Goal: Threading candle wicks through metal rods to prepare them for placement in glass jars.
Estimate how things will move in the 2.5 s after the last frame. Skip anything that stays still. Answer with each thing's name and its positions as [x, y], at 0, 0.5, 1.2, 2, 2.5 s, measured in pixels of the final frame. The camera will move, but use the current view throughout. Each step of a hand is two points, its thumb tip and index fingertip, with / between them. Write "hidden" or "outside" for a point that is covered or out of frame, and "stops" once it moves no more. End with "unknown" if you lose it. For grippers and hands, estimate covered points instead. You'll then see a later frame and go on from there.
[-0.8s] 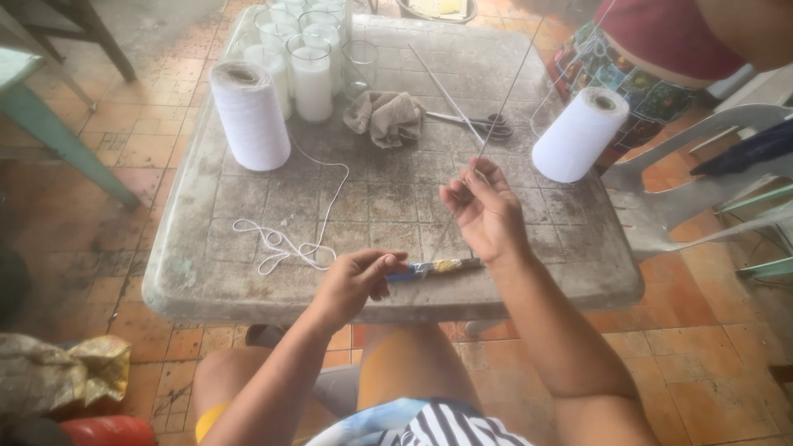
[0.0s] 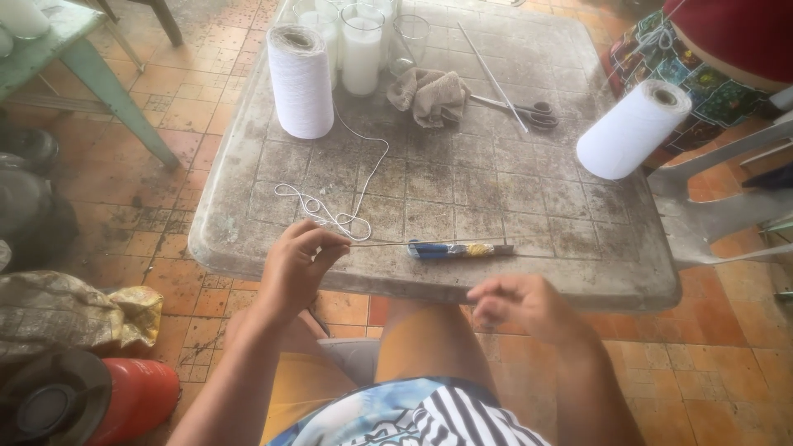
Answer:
thin brown rod: [465, 242] [504, 313] [491, 339] [438, 348] [449, 242]
blue-handled taped knife: [460, 250] [460, 250] [449, 248] [294, 237] [223, 187]
left hand: [344, 245]/[347, 241] [344, 240]/[347, 240] [429, 271]/[444, 249] [330, 261]/[329, 251] [275, 193]/[273, 202]
right hand: [484, 296]/[475, 297] [421, 276]/[413, 267] [430, 283]/[415, 266] [370, 297]/[360, 279] [602, 281]/[595, 276]

